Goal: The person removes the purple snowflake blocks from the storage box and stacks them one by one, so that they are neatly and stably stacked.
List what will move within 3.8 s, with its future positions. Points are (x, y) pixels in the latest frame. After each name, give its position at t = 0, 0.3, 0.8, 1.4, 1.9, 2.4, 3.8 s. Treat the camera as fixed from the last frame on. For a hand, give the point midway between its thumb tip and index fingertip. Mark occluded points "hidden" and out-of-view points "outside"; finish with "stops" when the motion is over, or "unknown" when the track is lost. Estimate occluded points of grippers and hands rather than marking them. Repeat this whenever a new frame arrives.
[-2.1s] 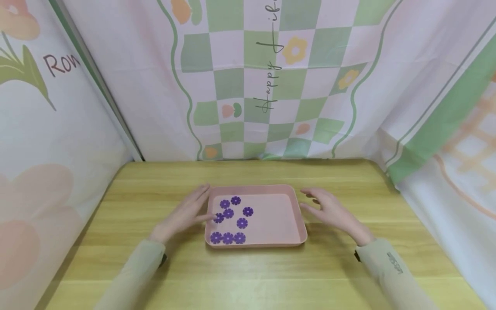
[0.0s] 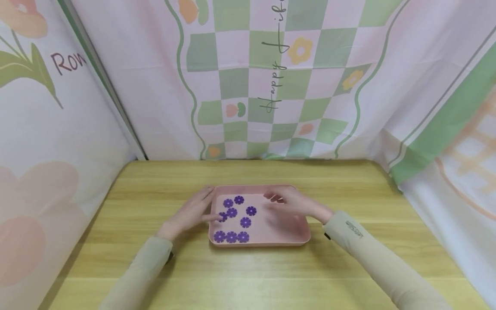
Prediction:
right hand: (277, 201) (273, 202) (267, 204) (265, 207) (264, 207) (261, 211) (262, 211)

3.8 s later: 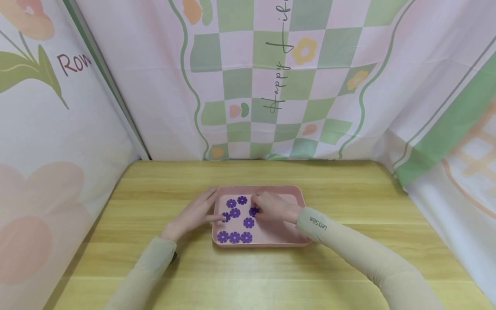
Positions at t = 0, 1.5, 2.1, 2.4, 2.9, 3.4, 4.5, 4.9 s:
purple snowflake block: (254, 211) (280, 201) (301, 198) (311, 197) (322, 199) (330, 206) (329, 211) (329, 211)
right hand: (265, 212) (291, 204) (313, 200) (322, 200) (335, 203) (342, 209) (341, 213) (341, 214)

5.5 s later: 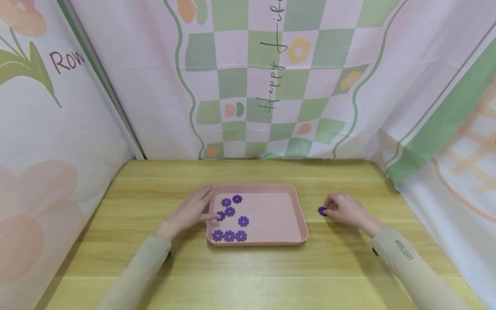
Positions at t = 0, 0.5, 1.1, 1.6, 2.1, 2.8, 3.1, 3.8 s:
right hand: (335, 210) (331, 202) (317, 196) (300, 193) (287, 199) (272, 204) (267, 208) (257, 216)

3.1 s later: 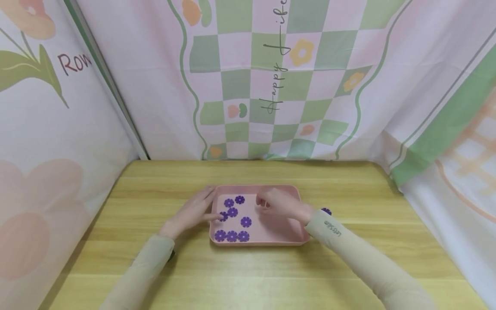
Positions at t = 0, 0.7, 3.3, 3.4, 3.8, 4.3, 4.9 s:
purple snowflake block: (246, 222) (246, 222) (246, 221) (246, 221) (247, 221) (254, 216) (277, 202)
right hand: (269, 209) (260, 216) (256, 222) (256, 222) (257, 223) (265, 218) (287, 205)

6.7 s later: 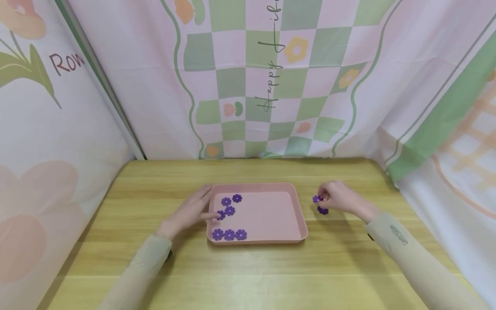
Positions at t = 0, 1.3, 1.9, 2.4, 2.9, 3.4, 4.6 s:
purple snowflake block: (318, 199) (323, 208) stops
right hand: (329, 202) (333, 211) (332, 210) (332, 210) (333, 206) (326, 199) (289, 203)

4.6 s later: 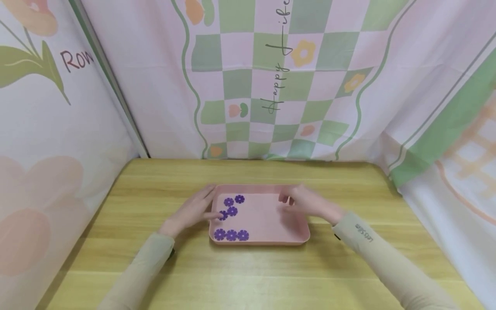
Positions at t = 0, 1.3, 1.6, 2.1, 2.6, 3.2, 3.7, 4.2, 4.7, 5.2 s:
purple snowflake block: (243, 235) (243, 235) (243, 235) (243, 235) (243, 235) (243, 235) (246, 233) (248, 233) (252, 231) (263, 220)
right hand: (293, 205) (265, 226) (261, 230) (256, 234) (254, 235) (254, 235) (255, 234) (259, 234) (264, 232) (276, 221)

